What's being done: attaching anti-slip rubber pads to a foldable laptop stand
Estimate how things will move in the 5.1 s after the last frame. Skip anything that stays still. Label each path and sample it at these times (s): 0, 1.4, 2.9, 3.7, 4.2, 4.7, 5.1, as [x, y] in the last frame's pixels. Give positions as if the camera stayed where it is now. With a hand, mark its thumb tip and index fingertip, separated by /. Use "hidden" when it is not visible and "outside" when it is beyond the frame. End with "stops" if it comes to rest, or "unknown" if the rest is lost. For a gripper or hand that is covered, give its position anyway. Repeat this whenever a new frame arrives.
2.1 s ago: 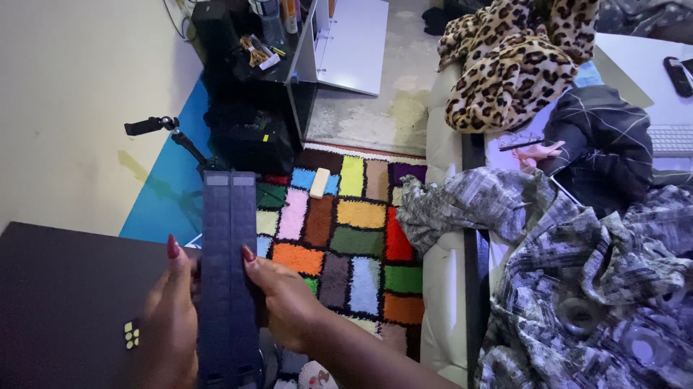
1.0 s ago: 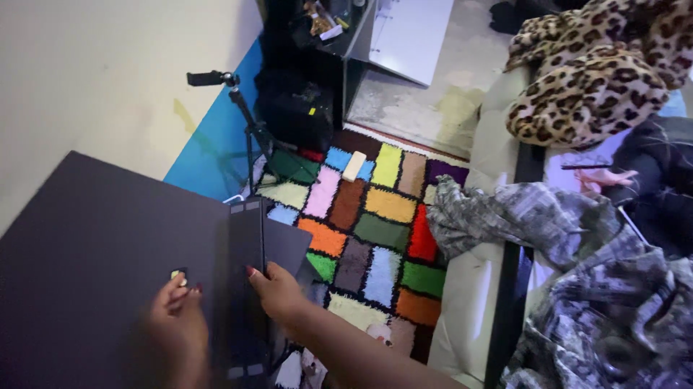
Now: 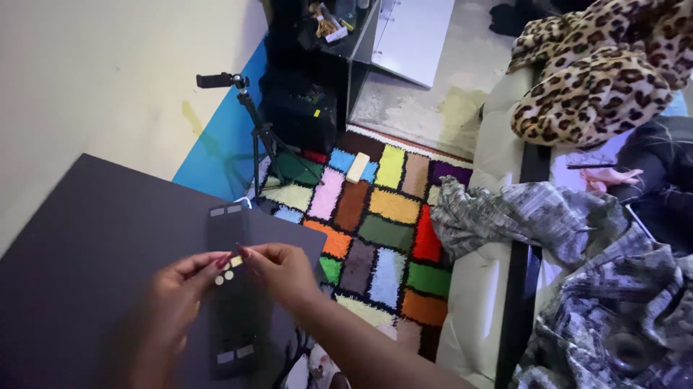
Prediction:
small sheet of yellow-backed rubber pads: [227, 270] [295, 220] [294, 230] [287, 236] [271, 241] [172, 273] [163, 290]
single black rubber pad: hidden hidden hidden [261, 241] [239, 240] [152, 280] [174, 274]
left hand: [214, 263]/[222, 256] [272, 243]/[278, 229] [279, 249]/[279, 236] [255, 241]/[268, 242] [227, 246]/[236, 242] [136, 292]/[152, 284] [163, 282]/[169, 274]
right hand: [247, 253]/[245, 254] [298, 237]/[289, 234] [300, 238]/[291, 240] [303, 244]/[295, 249] [288, 249]/[281, 251] [183, 285]/[178, 288] [218, 269]/[224, 266]

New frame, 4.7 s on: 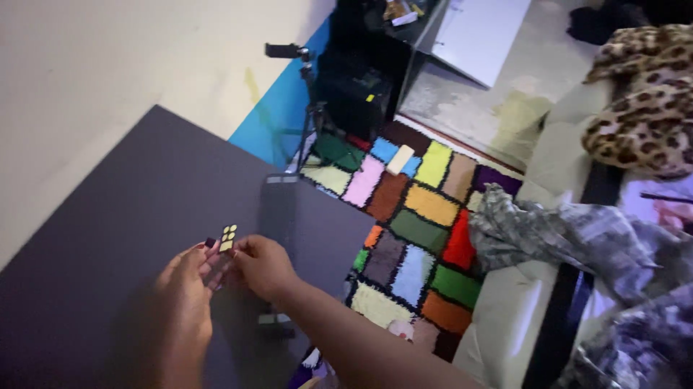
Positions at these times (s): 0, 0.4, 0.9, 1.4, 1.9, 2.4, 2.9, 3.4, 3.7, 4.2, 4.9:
black foldable laptop stand: [278, 254] [280, 254] [291, 259] [326, 256] [362, 251] [358, 257] [352, 261] [350, 263] [348, 263] [346, 267] [343, 276]
small sheet of yellow-backed rubber pads: [227, 239] [219, 256] stops
single black rubber pad: [210, 242] [229, 240] [276, 235] [312, 227] [363, 235] hidden hidden hidden hidden hidden hidden
left hand: [196, 250]/[208, 246] [219, 246]/[224, 239] [268, 241]/[272, 235] [303, 236]/[308, 231] [355, 249]/[354, 230] [359, 261]/[361, 243] [358, 271]/[363, 252] [357, 274]/[362, 255] [357, 276]/[363, 256] [351, 269]/[354, 253] [352, 280]/[358, 257]
right hand: [234, 252]/[229, 253] [270, 244]/[275, 242] [298, 243]/[308, 247] [341, 243]/[335, 247] [372, 244]/[358, 242] [371, 251]/[354, 250] [363, 251]/[349, 254] [364, 256]/[351, 253] [362, 256]/[348, 250] [363, 257]/[346, 253] [364, 256]/[346, 257]

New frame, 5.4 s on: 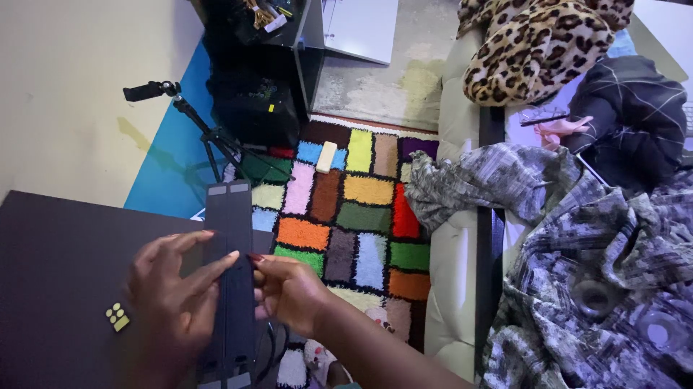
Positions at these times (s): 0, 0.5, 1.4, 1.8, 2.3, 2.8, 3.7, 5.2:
black foldable laptop stand: [230, 283] [229, 285] [229, 292] [247, 273] [254, 242] [282, 244] [141, 350] outside
left hand: [213, 286]/[232, 259] [209, 290]/[238, 275] [228, 277]/[233, 268] [196, 246]/[179, 235] [234, 211]/[239, 217] [264, 212]/[276, 217] [98, 363]/[120, 344] outside
right hand: [260, 259]/[241, 267] [261, 258]/[241, 267] [257, 253]/[234, 267] [247, 238]/[234, 247] [253, 216]/[246, 231] [278, 215]/[270, 229] [124, 328]/[127, 327] outside

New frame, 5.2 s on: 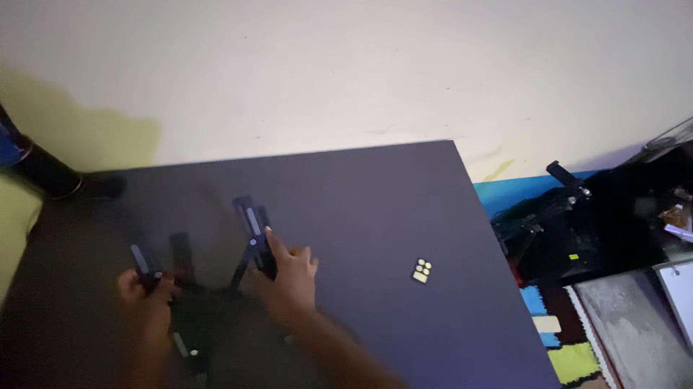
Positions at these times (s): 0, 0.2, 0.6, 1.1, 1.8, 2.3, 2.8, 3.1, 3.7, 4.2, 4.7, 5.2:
black foldable laptop stand: [217, 290] [202, 288] [193, 291] [188, 297] [202, 295] [200, 288] [190, 290] [195, 290] [190, 296] [193, 296] [191, 296] [172, 284]
left hand: [168, 280]/[147, 274] [151, 269]/[131, 260] [152, 263]/[147, 281] [132, 257]/[122, 275] [118, 253]/[148, 256] [106, 240]/[115, 234] [135, 223]/[144, 235] [142, 234]/[158, 249] [139, 244]/[150, 264] [142, 246]/[155, 266] [166, 285]/[149, 277] [143, 304]/[134, 287]
right hand: [254, 274]/[271, 232] [243, 266]/[259, 234] [242, 263]/[246, 266] [248, 270]/[239, 268] [269, 264]/[254, 260] [263, 271]/[251, 253] [259, 278]/[247, 261] [257, 283]/[248, 258] [245, 289]/[240, 265] [250, 280]/[245, 268] [216, 316]/[268, 289] [215, 294]/[248, 262]

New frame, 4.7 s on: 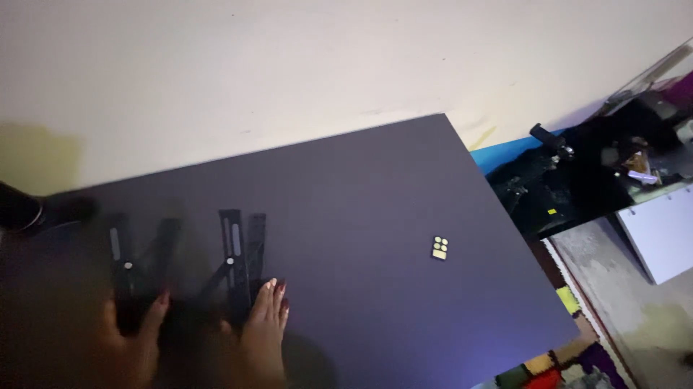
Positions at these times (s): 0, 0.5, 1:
black foldable laptop stand: [189, 305] [166, 295] [143, 282]
left hand: [160, 297]/[137, 292] [136, 322]/[121, 304] [131, 330]/[66, 322]
right hand: [221, 321]/[271, 285] [218, 298]/[247, 261] [186, 286]/[224, 243]

